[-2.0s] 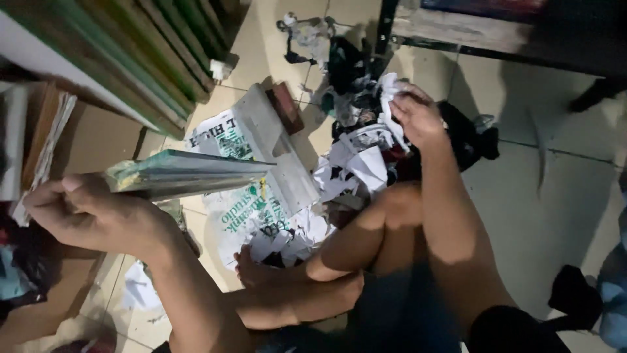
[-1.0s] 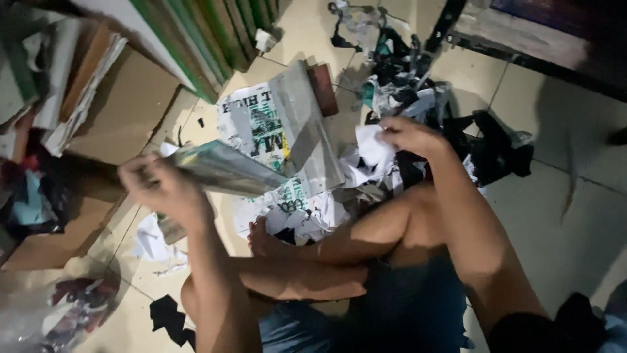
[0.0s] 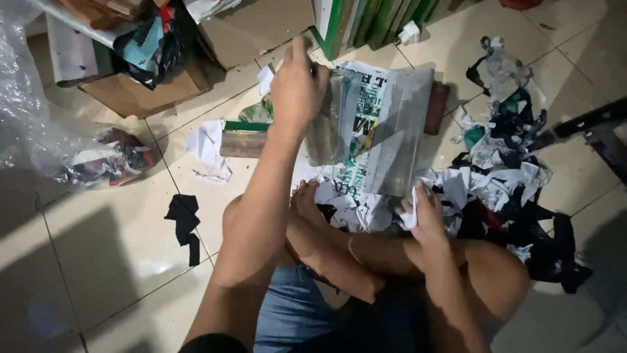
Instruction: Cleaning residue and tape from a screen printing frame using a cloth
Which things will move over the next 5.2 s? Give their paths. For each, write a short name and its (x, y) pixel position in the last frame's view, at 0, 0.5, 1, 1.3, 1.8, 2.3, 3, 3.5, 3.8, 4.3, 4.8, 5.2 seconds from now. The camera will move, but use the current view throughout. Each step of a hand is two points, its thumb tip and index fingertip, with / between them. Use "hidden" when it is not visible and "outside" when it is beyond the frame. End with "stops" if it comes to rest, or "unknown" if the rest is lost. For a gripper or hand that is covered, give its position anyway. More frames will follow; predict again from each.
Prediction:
long wooden squeegee with green blade: (328, 118) (332, 121) (330, 129) (329, 130) (332, 127) (330, 127) (325, 130) (323, 128) (324, 130) (329, 128) stops
white cloth scrap: (411, 211) (382, 197) (390, 107) (343, 87) (392, 89) (354, 102) (346, 81) (347, 87) (338, 107) (358, 142) (359, 136) (356, 90)
left hand: (316, 66)/(310, 46) (333, 67)/(325, 78) (328, 70)/(324, 86) (325, 69)/(322, 84) (335, 66)/(330, 74) (333, 68)/(327, 79) (332, 67)/(328, 78) (332, 63)/(327, 77) (328, 63)/(322, 80) (330, 63)/(323, 76) (332, 68)/(327, 81) (331, 63)/(327, 74)
right hand: (417, 181)/(414, 190) (388, 184)/(387, 178) (392, 94)/(411, 91) (348, 80)/(343, 81) (404, 81)/(410, 74) (353, 110)/(355, 105) (345, 88)/(343, 85) (349, 94)/(341, 100) (341, 116)/(338, 114) (366, 138)/(366, 134) (372, 132)/(374, 126) (360, 95)/(362, 87)

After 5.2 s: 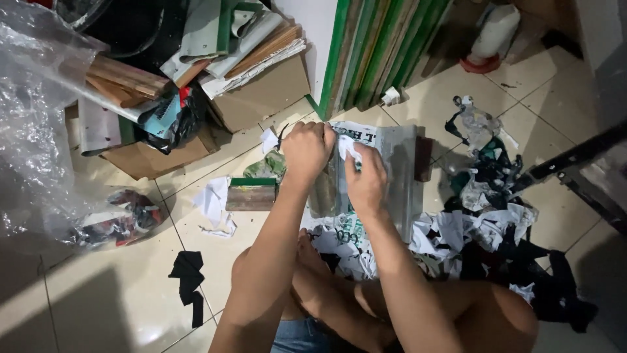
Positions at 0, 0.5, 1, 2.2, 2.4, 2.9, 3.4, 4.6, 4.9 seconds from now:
white cloth scrap: (348, 148) (340, 142) (340, 155) (341, 164) (341, 155) (341, 163) (338, 170) (353, 155) (351, 155)
right hand: (352, 151)/(353, 145) (342, 147)/(339, 140) (341, 158)/(339, 158) (342, 166)/(341, 165) (345, 156)/(340, 157) (344, 163)/(339, 167) (340, 174)/(338, 177) (351, 156)/(348, 157) (350, 161)/(348, 162)

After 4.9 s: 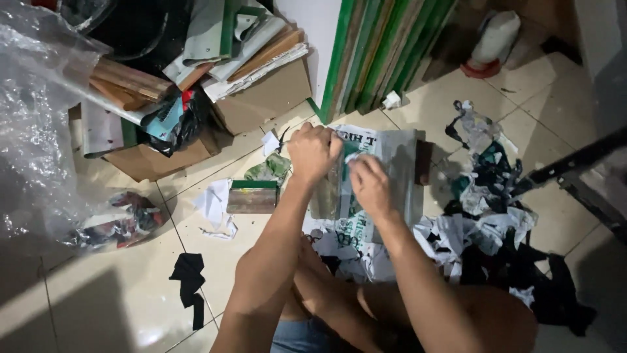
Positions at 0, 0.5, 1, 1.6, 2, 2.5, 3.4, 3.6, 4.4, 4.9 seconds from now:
white cloth scrap: (352, 159) (362, 170) (360, 169) (346, 146) (343, 166) (363, 165) (354, 152) (354, 161) (366, 174) (351, 142)
left hand: (334, 136)/(330, 141) (336, 130)/(330, 136) (337, 128)/(328, 135) (333, 126)/(323, 137) (327, 123)/(322, 135) (330, 127)/(324, 129) (329, 138)/(326, 143) (332, 138)/(329, 143) (336, 131)/(330, 138) (328, 130)/(323, 136)
right hand: (351, 165)/(349, 165) (371, 167)/(373, 162) (363, 169)/(362, 165) (346, 149)/(343, 143) (341, 173)/(339, 169) (367, 164)/(365, 155) (353, 154)/(359, 153) (356, 161)/(359, 164) (370, 172)/(373, 169) (349, 149)/(346, 142)

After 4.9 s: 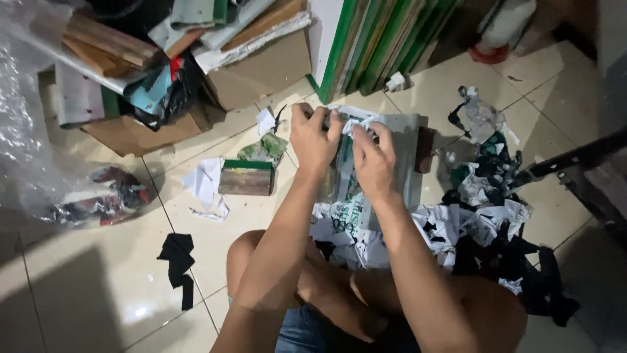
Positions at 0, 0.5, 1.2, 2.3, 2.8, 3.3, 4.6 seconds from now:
long wooden squeegee with green blade: (337, 165) (334, 159) (336, 164) (325, 189) (332, 195) stops
white cloth scrap: (359, 126) (345, 144) (381, 222) (415, 231) (407, 223) (355, 177) (338, 177)
left hand: (334, 110)/(328, 117) (336, 101)/(328, 107) (339, 144)/(311, 123) (307, 173)/(298, 175) (322, 179)/(308, 177) (332, 181)/(319, 172) (321, 179)/(309, 169)
right hand: (357, 133)/(354, 125) (347, 151)/(344, 147) (387, 223)/(384, 217) (419, 228)/(421, 226) (411, 219)/(415, 217) (357, 176)/(354, 169) (341, 179)/(339, 179)

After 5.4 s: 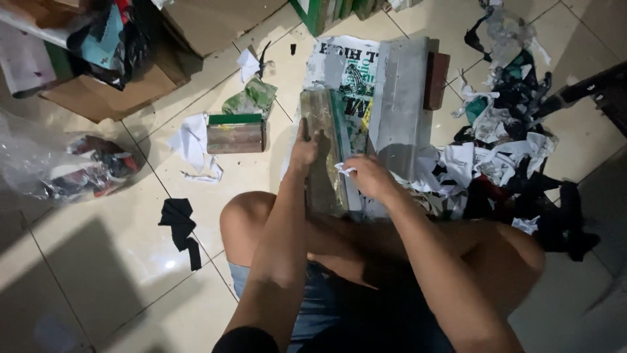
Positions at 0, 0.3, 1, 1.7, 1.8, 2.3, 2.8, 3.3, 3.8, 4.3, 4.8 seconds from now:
long wooden squeegee with green blade: (328, 150) (329, 148) (326, 151) (325, 151) (324, 152) (326, 156) (328, 153) (326, 155) (325, 160) (330, 163) (330, 157)
white cloth scrap: (344, 169) (341, 156) (344, 178) (335, 155) (338, 176) (334, 125) (343, 167) (337, 132) (341, 152) (344, 145) (343, 139)
right hand: (352, 170)/(345, 172) (350, 159)/(343, 158) (350, 184)/(345, 183) (344, 162)/(338, 159) (344, 180)/(336, 179) (338, 130)/(336, 126) (347, 174)/(341, 172) (341, 137)/(341, 135) (346, 157)/(341, 154) (347, 147)/(344, 145) (346, 140)/(343, 136)

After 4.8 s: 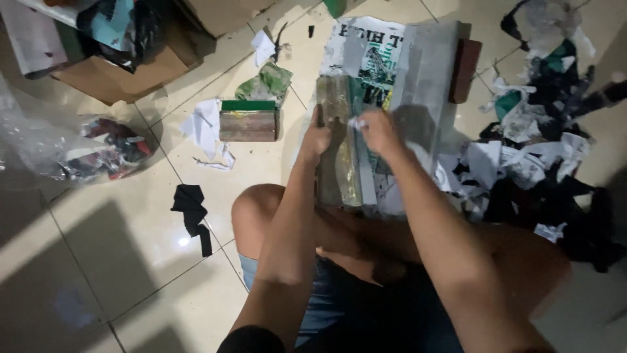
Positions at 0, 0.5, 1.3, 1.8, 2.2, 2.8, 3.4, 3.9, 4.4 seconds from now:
long wooden squeegee with green blade: (343, 141) (342, 145) (340, 137) (343, 123) (342, 123) (336, 128) (341, 127) stops
white cloth scrap: (357, 123) (356, 136) (425, 171) (420, 166) (422, 168) (422, 162) (380, 126) (378, 131) (371, 145)
left hand: (331, 116)/(316, 106) (328, 127)/(315, 118) (325, 120)/(314, 125) (327, 104)/(319, 105) (325, 107)/(318, 112) (330, 129)/(326, 133) (343, 119)/(323, 121) (347, 121)/(333, 124) (333, 128)/(321, 129)
right hand: (360, 124)/(357, 120) (360, 139)/(354, 135) (429, 167)/(432, 162) (434, 162)/(434, 158) (431, 163)/(437, 156) (431, 156)/(435, 151) (392, 128)/(397, 127) (384, 131)/(393, 127) (374, 144)/(378, 137)

